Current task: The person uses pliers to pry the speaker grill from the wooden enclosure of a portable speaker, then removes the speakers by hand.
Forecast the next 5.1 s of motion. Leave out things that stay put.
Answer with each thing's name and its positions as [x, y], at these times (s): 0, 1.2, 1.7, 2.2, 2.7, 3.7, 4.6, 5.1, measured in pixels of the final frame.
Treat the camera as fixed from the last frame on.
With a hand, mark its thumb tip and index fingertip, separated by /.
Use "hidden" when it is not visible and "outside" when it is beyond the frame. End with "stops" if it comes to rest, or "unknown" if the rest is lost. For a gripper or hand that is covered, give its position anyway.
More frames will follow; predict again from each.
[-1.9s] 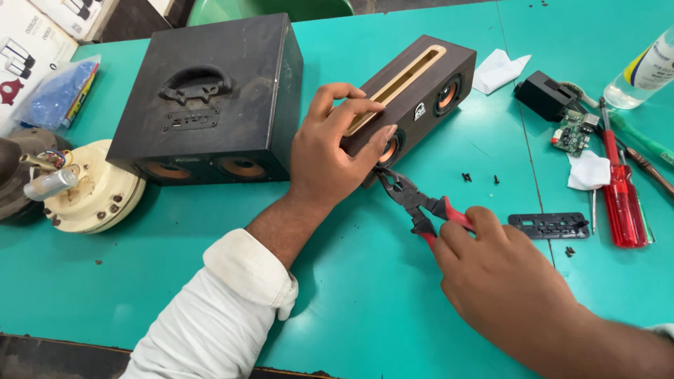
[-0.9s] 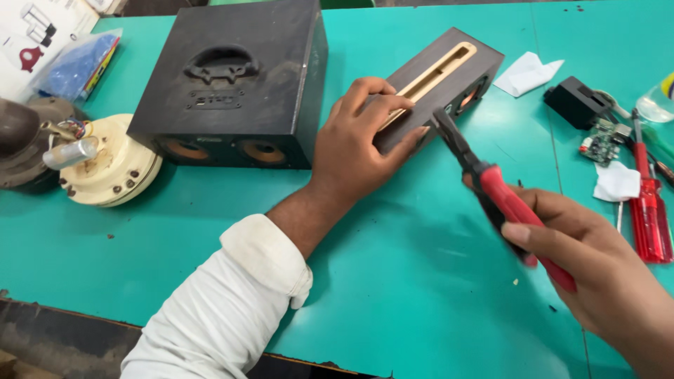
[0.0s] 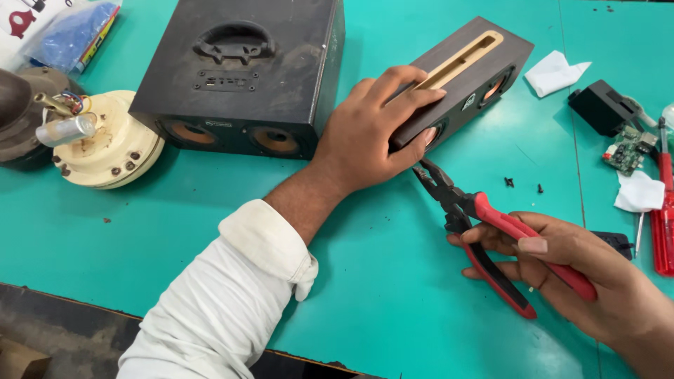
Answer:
red and black pliers: [469, 216] [470, 218] [470, 214] [481, 220] [481, 218] [482, 217] [481, 222] [485, 209]
right hand: [524, 237]/[479, 231] [518, 252]/[480, 242] [492, 287]/[495, 259] [511, 272]/[496, 245] [508, 266]/[493, 240] [512, 265]/[490, 231] [512, 278]/[502, 246] [515, 285]/[517, 256]

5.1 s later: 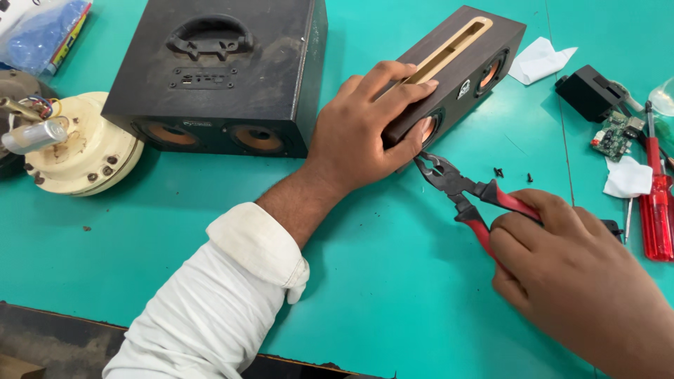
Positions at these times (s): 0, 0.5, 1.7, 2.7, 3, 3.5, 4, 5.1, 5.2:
brown wooden portable speaker: [453, 76] [449, 76] [451, 85] [457, 106] [427, 93] [447, 98] [450, 89] [454, 98] [453, 98]
red and black pliers: [472, 200] [536, 161] [547, 132] stops
left hand: [426, 123]/[430, 85] [420, 121]/[424, 84] [426, 130]/[428, 94] [425, 146]/[432, 110] [419, 149]/[430, 115] [421, 143]/[426, 106] [422, 141]/[426, 102] [425, 153]/[433, 114] [423, 152]/[429, 115]
right hand: [503, 274]/[504, 245] [551, 225]/[579, 215] [432, 172]/[436, 160] [445, 201]/[441, 176] [418, 196]/[416, 181] [422, 189]/[420, 176] [425, 181]/[423, 176] [427, 194]/[425, 179] [424, 192]/[426, 174]

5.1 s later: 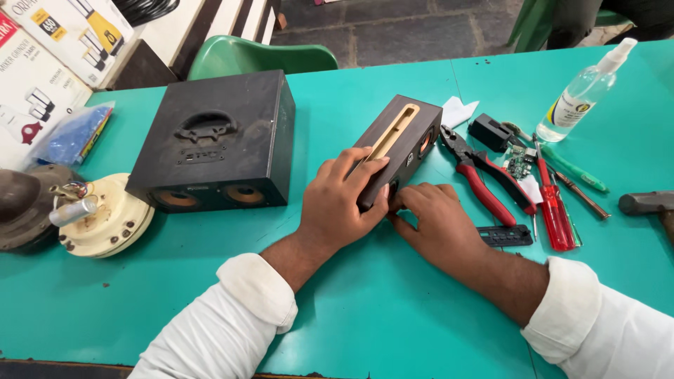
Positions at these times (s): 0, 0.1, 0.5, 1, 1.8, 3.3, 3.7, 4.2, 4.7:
brown wooden portable speaker: [398, 145] [398, 145] [397, 146] [396, 145] [393, 146] [401, 141] [395, 140] [382, 133] [382, 132]
left hand: [384, 187]/[384, 158] [383, 187]/[382, 159] [382, 185]/[382, 156] [380, 182]/[380, 155] [372, 172]/[373, 149] [377, 177]/[381, 155] [376, 181]/[377, 155] [365, 166]/[363, 150] [368, 169]/[367, 151]
right hand: [395, 221]/[392, 209] [392, 220]/[392, 204] [396, 221]/[396, 211] [391, 214]/[392, 206] [455, 194]/[458, 196] [400, 207]/[389, 198] [424, 166]/[428, 158] [545, 161]/[555, 160] [564, 176]/[568, 173]

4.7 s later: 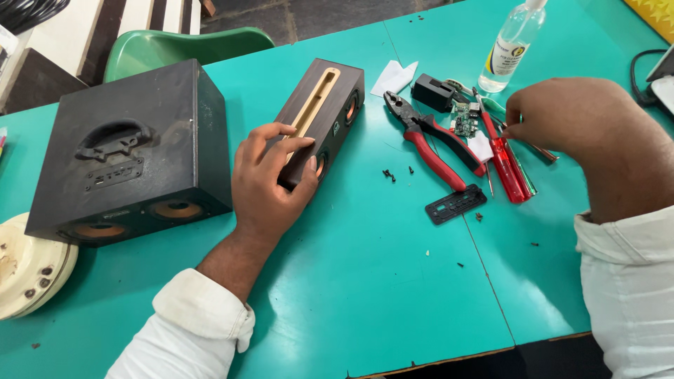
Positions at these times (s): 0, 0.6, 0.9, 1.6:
crumpled white tissue: [480, 146] [483, 151] [480, 149] [461, 124]
left hand: [312, 161]/[306, 142] [291, 150]/[287, 134] [283, 144]/[284, 131] [290, 147]/[287, 132]
right hand: [518, 129]/[522, 125] [498, 166]/[495, 135] [495, 157]/[491, 138] [484, 155]/[489, 134]

